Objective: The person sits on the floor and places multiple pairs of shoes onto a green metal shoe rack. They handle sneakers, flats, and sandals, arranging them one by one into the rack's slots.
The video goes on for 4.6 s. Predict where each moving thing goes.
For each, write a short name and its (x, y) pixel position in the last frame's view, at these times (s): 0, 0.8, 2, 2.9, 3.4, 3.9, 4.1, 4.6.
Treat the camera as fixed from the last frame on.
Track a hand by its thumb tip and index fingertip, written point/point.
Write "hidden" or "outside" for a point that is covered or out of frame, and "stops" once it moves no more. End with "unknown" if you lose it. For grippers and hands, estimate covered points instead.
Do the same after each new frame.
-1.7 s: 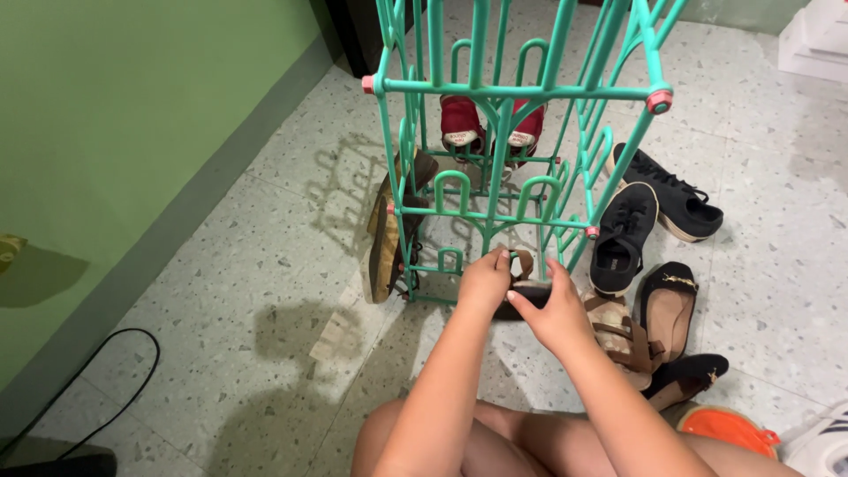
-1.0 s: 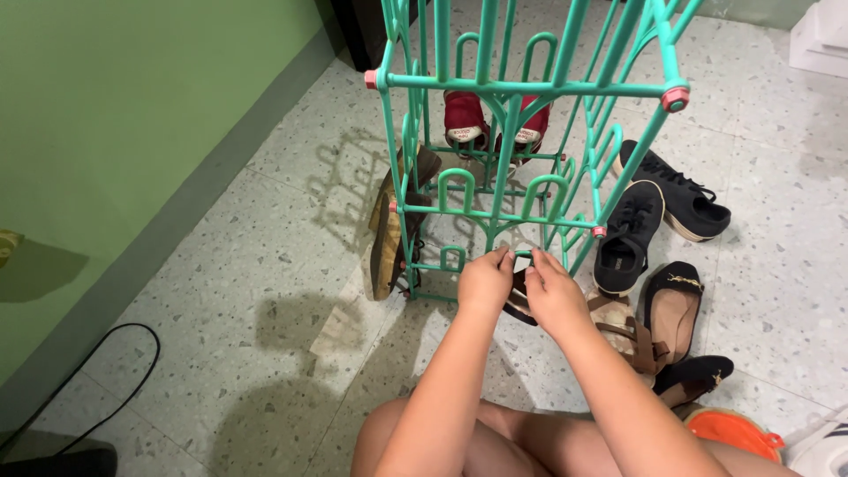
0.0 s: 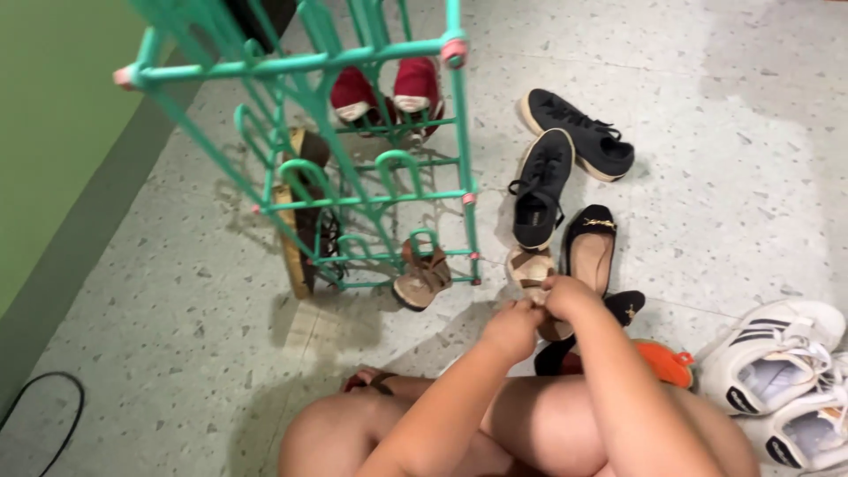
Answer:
brown strap sandal: (534, 282) (546, 293) (335, 328) (323, 258) (336, 258) (352, 270) (355, 264) (234, 185)
left hand: (527, 331)/(545, 315) (525, 320)/(535, 306) (357, 290)/(359, 284) (342, 233)/(341, 237) (346, 233)/(350, 233) (354, 239)/(356, 238) (348, 243)/(345, 240) (422, 227)/(386, 183)
right hand: (549, 304)/(543, 286) (551, 294)/(545, 276) (385, 309)/(392, 292) (364, 232)/(366, 216) (370, 230)/(369, 227) (393, 246)/(383, 241) (393, 247)/(382, 239) (462, 167)/(481, 137)

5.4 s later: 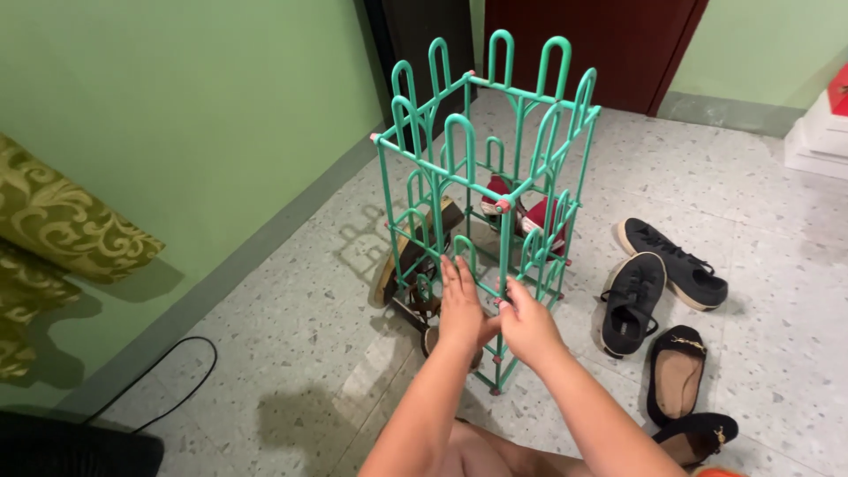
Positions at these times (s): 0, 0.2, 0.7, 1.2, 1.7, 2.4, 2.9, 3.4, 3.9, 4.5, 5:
green shoe rack: (484, 205) (472, 208) (479, 207) (485, 199) (484, 199) (474, 193) (473, 186) (475, 187) (474, 187) (472, 195) (473, 187)
left hand: (509, 311)/(454, 258) (502, 310)/(452, 267) (443, 300)/(418, 250) (439, 271)/(412, 224) (427, 266)/(408, 246) (556, 179)/(562, 140) (547, 170)/(559, 140) (548, 173)/(556, 141) (547, 165)/(555, 139) (561, 224)/(566, 189) (553, 196)/(565, 157)
right hand: (504, 301)/(505, 279) (527, 278)/(524, 265) (561, 230)/(567, 221) (564, 237)/(569, 234) (561, 242)/(567, 237) (561, 178)/(570, 136) (555, 183)/(572, 113) (552, 180)/(558, 141) (551, 174)/(561, 138) (575, 237)/(593, 189) (564, 147)/(550, 126)

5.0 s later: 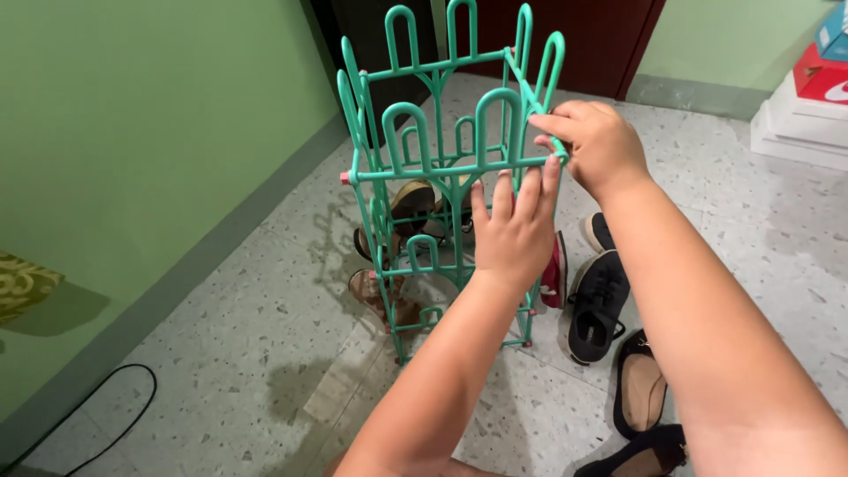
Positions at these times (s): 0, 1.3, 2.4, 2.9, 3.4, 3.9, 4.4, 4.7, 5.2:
green shoe rack: (448, 192) (449, 188) (453, 213) stops
black lace-up sneaker: (598, 306) (598, 306) (598, 306) (608, 293) (604, 317) (518, 377) (433, 334) (435, 336) (441, 336)
left hand: (538, 201)/(551, 158) (530, 197)/(549, 137) (555, 336)/(562, 300) (577, 362)/(591, 341) (607, 352)/(603, 347) (517, 324)/(521, 333) (418, 311)/(419, 297) (430, 316)/(429, 301) (434, 319)/(427, 304)
right hand: (549, 142)/(533, 119) (552, 133)/(541, 123) (600, 298)/(597, 285) (610, 351)/(610, 341) (624, 327)/(624, 317) (514, 411)/(556, 347) (431, 344)/(462, 299) (435, 335)/(461, 298) (431, 336)/(466, 294)

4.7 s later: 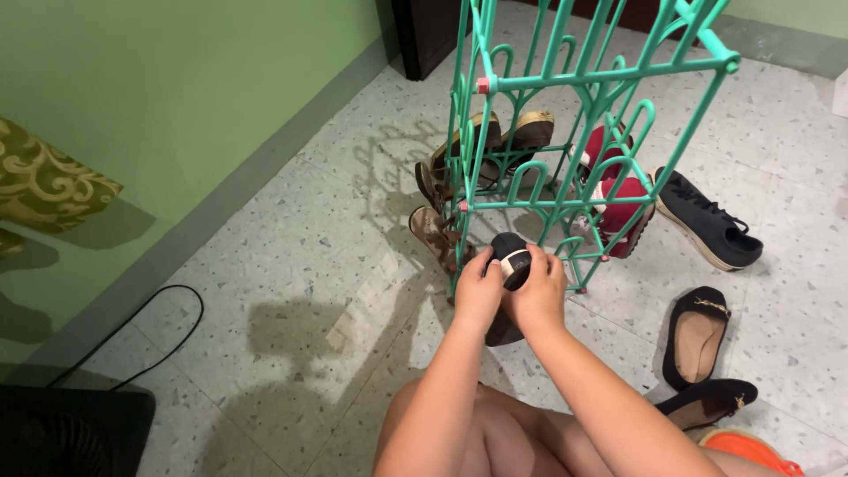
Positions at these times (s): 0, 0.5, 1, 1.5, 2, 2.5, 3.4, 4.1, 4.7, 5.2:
black lace-up sneaker: (507, 281) (506, 282) (507, 301) (504, 303) (504, 303) (504, 303) (504, 303) (504, 303) (511, 306) (499, 304)
black lace-up sneaker: (708, 220) (708, 220) (708, 220) (708, 220) (708, 220) (701, 214) (713, 291) (619, 312) (569, 297) (565, 300)
left hand: (495, 262)/(490, 247) (497, 265)/(486, 250) (499, 269)/(481, 251) (641, 287)/(646, 259) (715, 294)/(729, 268) (693, 300)/(700, 275) (676, 332)/(680, 272) (638, 335)/(596, 297) (519, 289)/(497, 247) (494, 281)/(473, 248)
right hand: (498, 281)/(530, 244) (494, 282)/(535, 241) (498, 298)/(541, 252) (635, 289)/(680, 256) (721, 279)/(749, 265) (717, 278)/(715, 251) (710, 281)/(710, 271) (588, 347)/(665, 301) (547, 288)/(604, 239) (546, 300)/(610, 252)

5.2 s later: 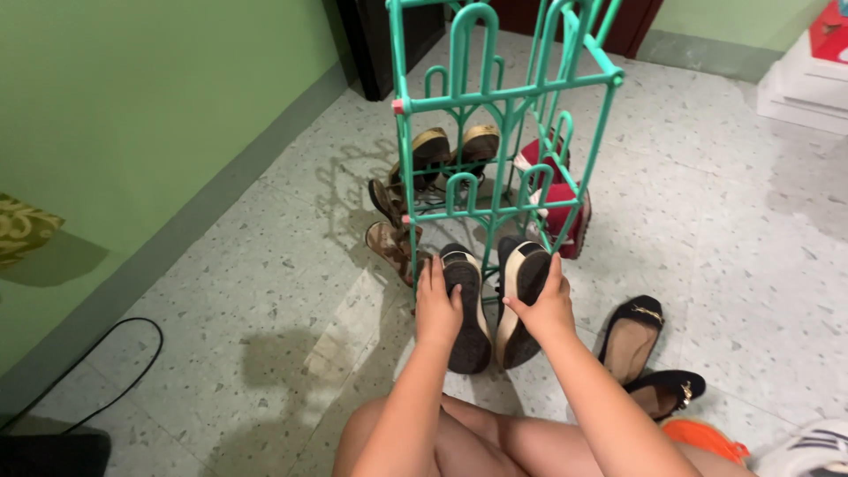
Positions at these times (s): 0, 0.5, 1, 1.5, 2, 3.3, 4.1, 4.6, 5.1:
white sneaker with black stripes: (811, 453) (811, 453) (811, 453) (811, 453) (829, 455) (794, 432) (566, 325) (550, 336) (550, 336)
white sneaker with black stripes: outside outside outside outside outside outside (605, 312) (593, 326) (571, 325)
left hand: (457, 287)/(435, 257) (569, 329)/(571, 291) (630, 379)/(654, 345) (778, 457)/(819, 437) outside (776, 471)/(800, 470) (584, 367)/(589, 349) (637, 386)/(634, 368) (633, 386)/(629, 375)
right hand: (508, 301)/(562, 252) (582, 317)/(628, 278) (668, 358)/(705, 333) (823, 456)/outside outside outside (629, 364)/(615, 337) (691, 406)/(698, 381) (697, 447)/(703, 424)

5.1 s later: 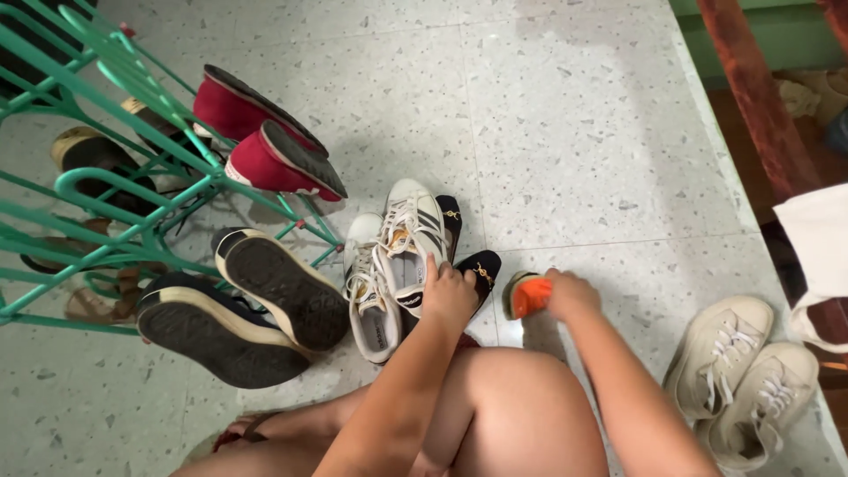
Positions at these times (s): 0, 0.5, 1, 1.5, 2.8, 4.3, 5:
white sneaker with black stripes: (370, 288) (370, 288) (370, 288) (372, 277) (345, 368) (345, 368) (381, 307)
white sneaker with black stripes: (413, 248) (406, 247) (420, 241) (429, 241) (272, 279) (290, 211) (273, 233)
black flat with gold buckle: (448, 225) (455, 235) (507, 234) (515, 234) stops
black flat with gold buckle: (474, 284) (476, 298) (496, 283) (533, 269) stops
orange brush: (530, 294) (565, 307) stops
left hand: (466, 291)/(461, 280) (459, 292)/(458, 267) (458, 305)/(462, 282) (420, 325)/(400, 306) (191, 320)/(147, 284) (302, 327)/(287, 319) (395, 356)/(401, 347)
right hand: (541, 305)/(542, 279) (472, 273)/(458, 262) (529, 254)/(516, 245) (467, 278)/(442, 254) (229, 368)/(241, 203) (238, 277)/(249, 150) (406, 274)/(427, 232)

